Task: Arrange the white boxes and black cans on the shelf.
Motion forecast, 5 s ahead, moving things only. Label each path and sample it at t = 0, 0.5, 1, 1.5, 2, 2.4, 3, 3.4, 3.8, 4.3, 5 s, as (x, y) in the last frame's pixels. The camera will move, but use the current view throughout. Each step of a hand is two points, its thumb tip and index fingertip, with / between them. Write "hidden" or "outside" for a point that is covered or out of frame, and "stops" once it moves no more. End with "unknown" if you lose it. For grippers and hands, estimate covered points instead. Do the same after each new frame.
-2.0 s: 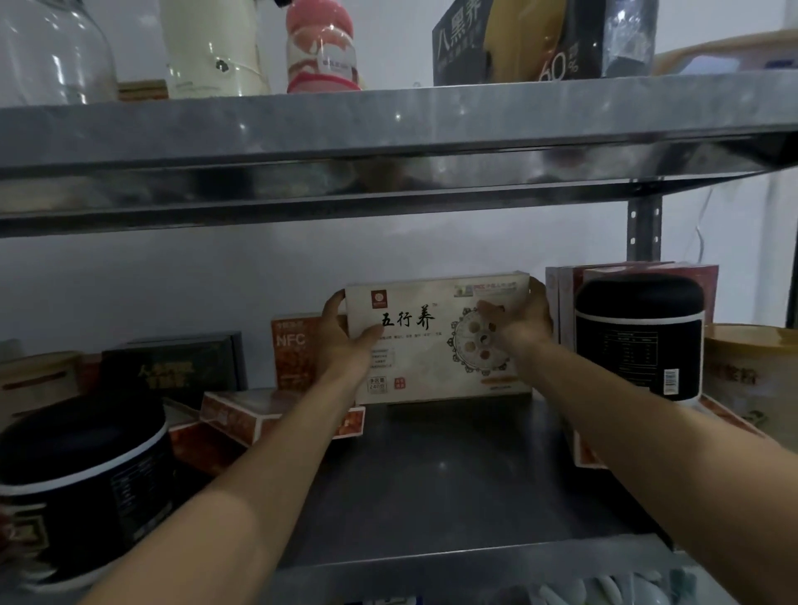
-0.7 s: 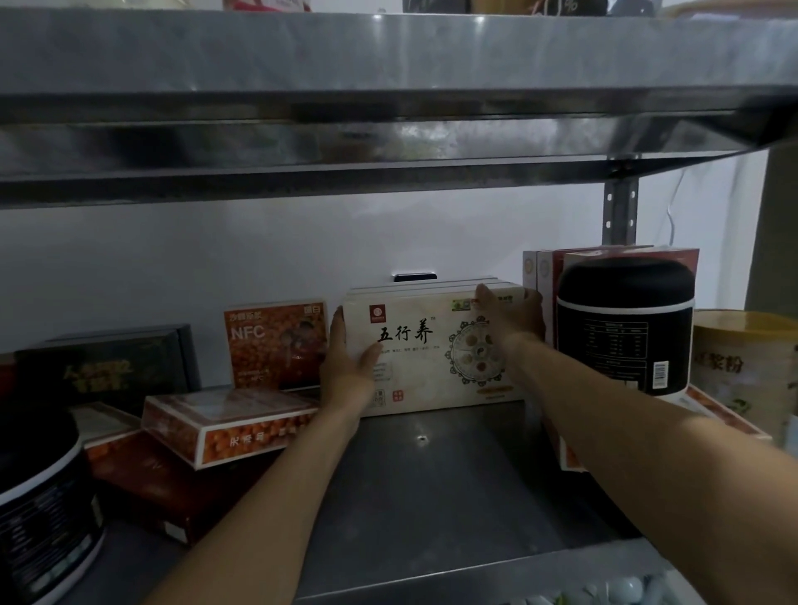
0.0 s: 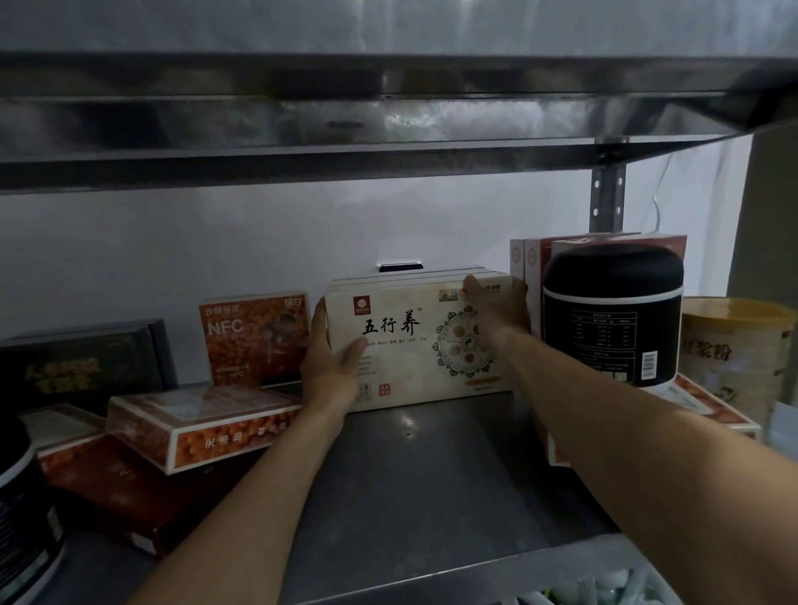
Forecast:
orange NFC box: (206, 424) (206, 424) (206, 424) (206, 424) (206, 424) (222, 430) (238, 383) (259, 363) (251, 373) (254, 383) (248, 364)
left hand: (362, 336)/(328, 296) (363, 337)/(328, 293) (363, 339)/(330, 297) (356, 329)/(323, 296) (239, 348)/(218, 300) (204, 396)/(187, 360) (179, 398)/(127, 353) (194, 412)/(160, 368) (210, 395)/(185, 342) (271, 374)/(276, 300) (256, 348)/(257, 293)
right hand: (471, 273)/(500, 282) (471, 275)/(499, 280) (469, 275)/(496, 281) (468, 284)/(504, 265) (328, 338)/(349, 283) (266, 464)/(265, 379) (294, 396)/(298, 365) (311, 377)/(324, 358) (308, 391)/(311, 366) (298, 411)/(302, 382) (282, 457)/(308, 450)

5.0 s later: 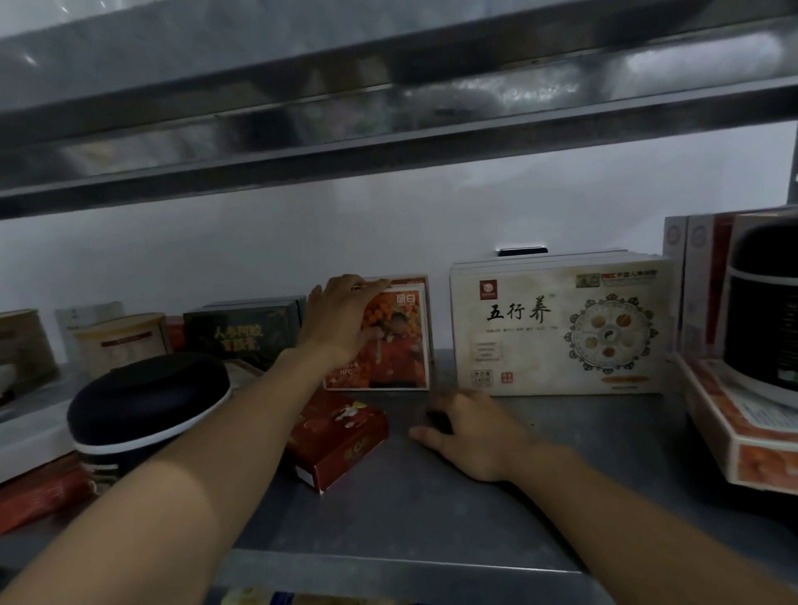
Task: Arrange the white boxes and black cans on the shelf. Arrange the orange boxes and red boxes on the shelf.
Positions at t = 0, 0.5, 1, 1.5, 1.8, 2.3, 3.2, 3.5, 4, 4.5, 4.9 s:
orange NFC box: (748, 427) (748, 427) (748, 427) (748, 427) (748, 427) (748, 427) (748, 427) (748, 427) (748, 427) (748, 427) (784, 432)
black can with white bands: (763, 312) (763, 312) (763, 312) (763, 312) (763, 312) (763, 312) (763, 312) (763, 312) (763, 312) (763, 312) (777, 303)
left hand: (382, 325)/(385, 274) (383, 321)/(385, 274) (386, 313)/(388, 270) (389, 312)/(389, 269) (390, 314)/(388, 269) (392, 314)/(386, 271) (400, 332)/(383, 299) (423, 350)/(409, 314) (559, 338)/(543, 312) (737, 336)/(687, 299) (773, 381)/(708, 337)
right hand: (406, 427)/(428, 425) (405, 426)/(429, 428) (407, 423)/(427, 419) (408, 423)/(425, 410) (408, 422)/(425, 410) (408, 424)/(427, 417) (439, 391)/(454, 366) (463, 404)/(487, 360) (657, 378)/(689, 328) outside outside

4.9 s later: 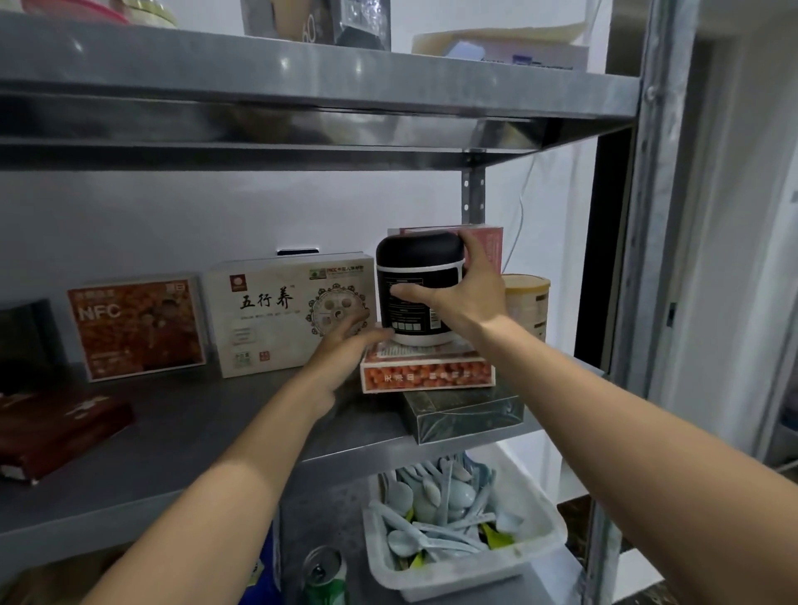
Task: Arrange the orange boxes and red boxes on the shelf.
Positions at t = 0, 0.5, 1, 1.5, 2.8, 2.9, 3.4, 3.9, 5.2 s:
orange NFC box: (426, 364) (369, 358) (324, 377) (302, 375) (246, 350) (239, 351) (147, 319) (140, 325) (146, 335)
black can with white bands: (421, 286) (422, 275) (431, 314) (431, 313) (426, 321) stops
left hand: (394, 330)/(377, 308) (334, 354)/(326, 323) (283, 376)/(267, 335) (255, 372)/(241, 338) (210, 373)/(161, 311) (199, 374)/(153, 314) (104, 341)/(41, 291) (101, 342)/(42, 292) (134, 357)/(91, 325)
right hand: (392, 287)/(448, 233) (393, 273)/(461, 220) (395, 312)/(459, 262) (391, 314)/(464, 262) (276, 351)/(283, 318) (270, 347)/(277, 314) (230, 391)/(262, 329) (204, 417)/(234, 387) (191, 410)/(219, 403)

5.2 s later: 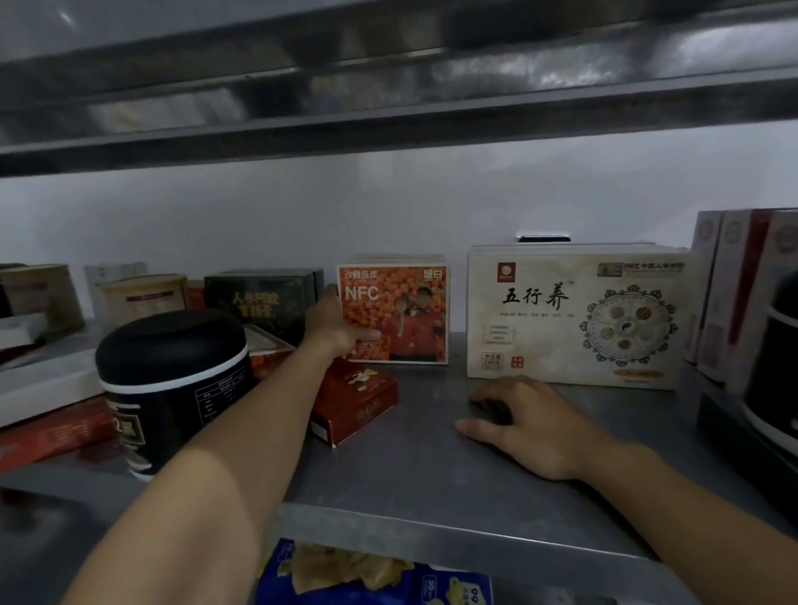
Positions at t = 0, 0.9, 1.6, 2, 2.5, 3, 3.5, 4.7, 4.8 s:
orange NFC box: (267, 347) (267, 347) (267, 347) (267, 347) (267, 347) (267, 347) (267, 347) (287, 339) (287, 335)
left hand: (385, 336)/(353, 298) (373, 332)/(351, 301) (376, 333)/(351, 309) (363, 308)/(329, 295) (303, 284)/(283, 284) outside outside (36, 370)/(56, 330) (37, 367)/(55, 320)
right hand: (454, 416)/(472, 409) (429, 415)/(441, 404) (431, 415)/(442, 401) (441, 386)/(458, 346) (402, 327)/(415, 300) (120, 472)/(194, 388) outside (146, 359)/(154, 350) (145, 353)/(151, 345)

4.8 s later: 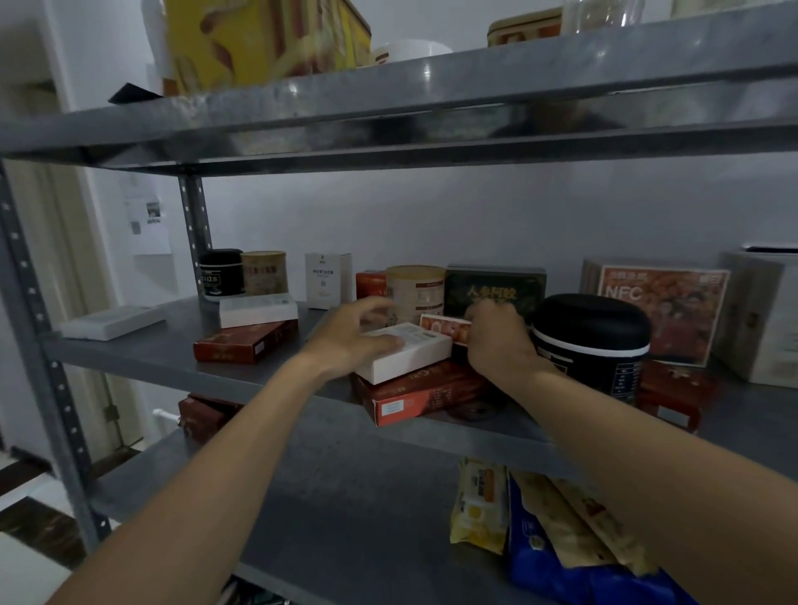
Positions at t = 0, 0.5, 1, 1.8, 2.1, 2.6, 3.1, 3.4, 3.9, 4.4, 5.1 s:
orange NFC box: (450, 329) (451, 308) (461, 290) (473, 242) (494, 263) (572, 264) (608, 281) (601, 302) (631, 309) (618, 328) (609, 324)
left hand: (402, 338)/(399, 300) (452, 330)/(457, 277) (438, 278)/(450, 251) (460, 249)/(434, 217) (486, 266)/(478, 207) (551, 256)/(546, 212) (608, 269)/(612, 253) (611, 279)/(608, 269) (637, 282)/(627, 273) (627, 295)/(624, 285) (626, 286)/(603, 290)
right hand: (479, 334)/(470, 327) (484, 287)/(473, 273) (493, 292)/(490, 231) (539, 248)/(558, 191) (560, 245)/(553, 194) (644, 253)/(689, 197) (700, 265)/(731, 216) (695, 275)/(719, 237) (721, 280)/(750, 246) (708, 305)/(737, 272) (699, 300)/(710, 278)

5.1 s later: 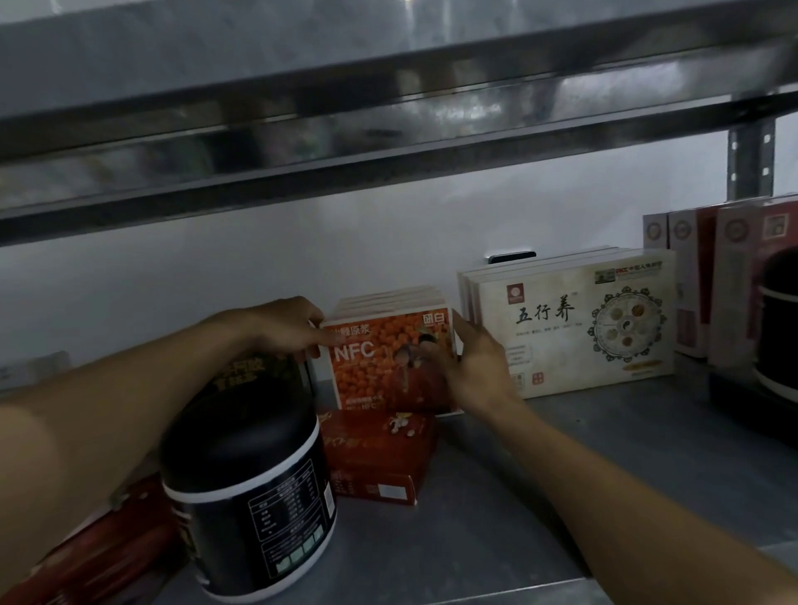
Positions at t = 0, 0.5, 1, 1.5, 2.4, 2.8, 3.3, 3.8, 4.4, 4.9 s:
orange NFC box: (390, 362) (386, 362) (386, 364) (387, 361) (387, 361) (387, 359) (357, 368) stops
dark red flat box: (378, 454) (378, 454) (378, 454) (378, 454) (378, 454) (378, 454) (378, 454) (374, 453) (376, 401) (415, 403)
left hand: (350, 337)/(336, 345) (355, 344)/(349, 297) (357, 341)/(354, 303) (358, 340)/(355, 301) (358, 341)/(353, 303) (355, 341)/(355, 303) (348, 344)/(340, 299) (334, 345)/(334, 329) (367, 371)/(377, 319) (392, 370)/(394, 277)
right hand: (420, 337)/(431, 308) (420, 360)/(437, 304) (422, 359)/(444, 304) (424, 357)/(444, 305) (422, 358)/(435, 314) (421, 360)/(438, 317) (423, 352)/(443, 305) (356, 507)/(379, 413) (381, 427)/(399, 304) (405, 356)/(394, 263)

